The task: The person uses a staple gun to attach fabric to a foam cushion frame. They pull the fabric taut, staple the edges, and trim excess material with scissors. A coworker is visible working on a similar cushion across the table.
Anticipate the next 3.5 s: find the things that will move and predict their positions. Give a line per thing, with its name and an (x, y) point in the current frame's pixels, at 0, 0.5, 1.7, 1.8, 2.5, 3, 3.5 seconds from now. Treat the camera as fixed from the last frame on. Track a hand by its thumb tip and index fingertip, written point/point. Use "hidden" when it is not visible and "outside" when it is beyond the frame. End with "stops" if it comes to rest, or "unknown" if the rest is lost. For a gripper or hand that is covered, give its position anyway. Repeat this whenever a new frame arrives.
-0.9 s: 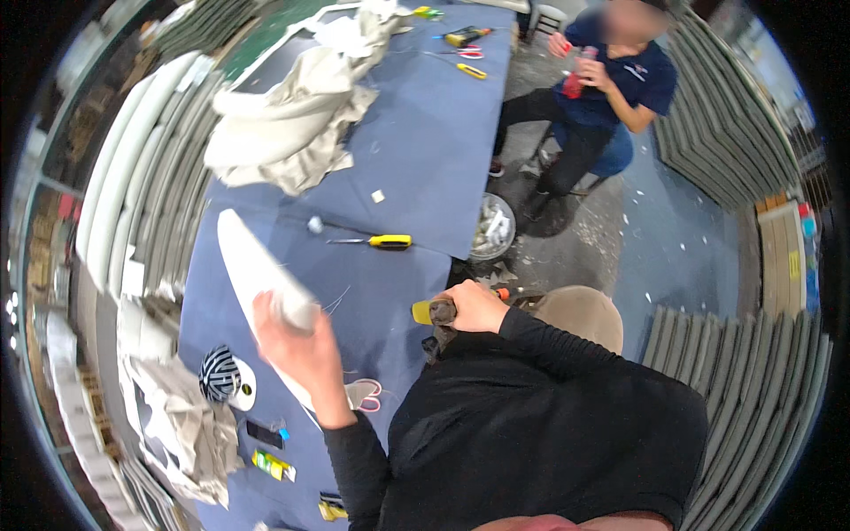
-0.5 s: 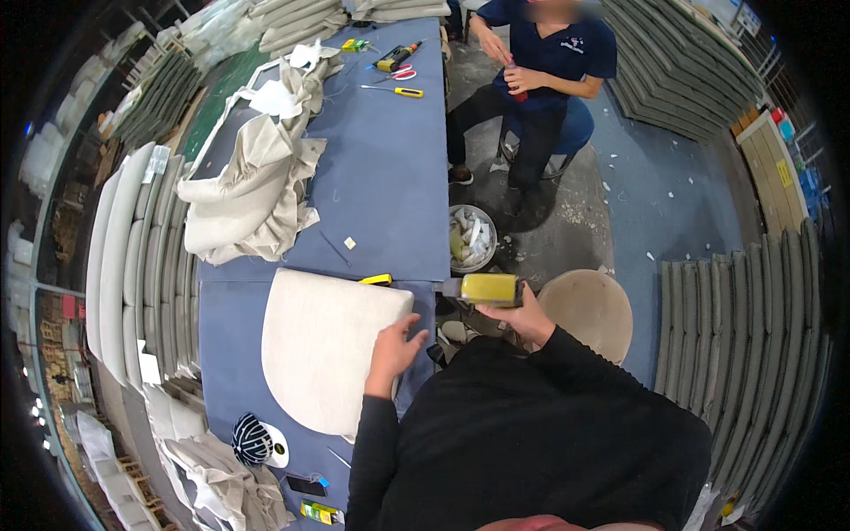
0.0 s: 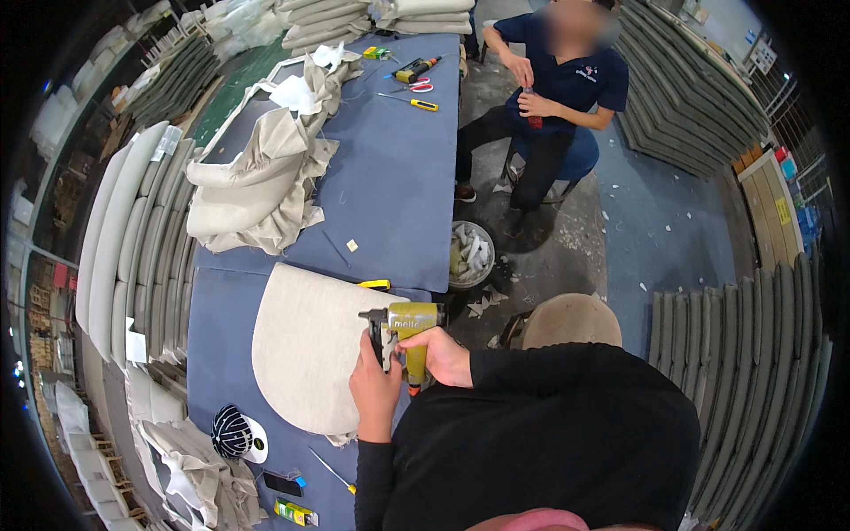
yellow pneumatic staple gun: (405, 332) (406, 341) (392, 350) (393, 347) (399, 337) (396, 339) (390, 345)
left hand: (396, 355)/(365, 329) (398, 368)/(368, 345) (376, 423)/(366, 417) (376, 432)/(367, 424) (376, 418)/(367, 409) (382, 430)/(371, 422) (381, 415)/(365, 401)
right hand: (404, 342)/(395, 337) (405, 350)/(396, 346) (401, 353)/(382, 350) (402, 351)/(382, 347) (411, 337)/(387, 330) (407, 337)/(384, 331) (401, 342)/(380, 338)

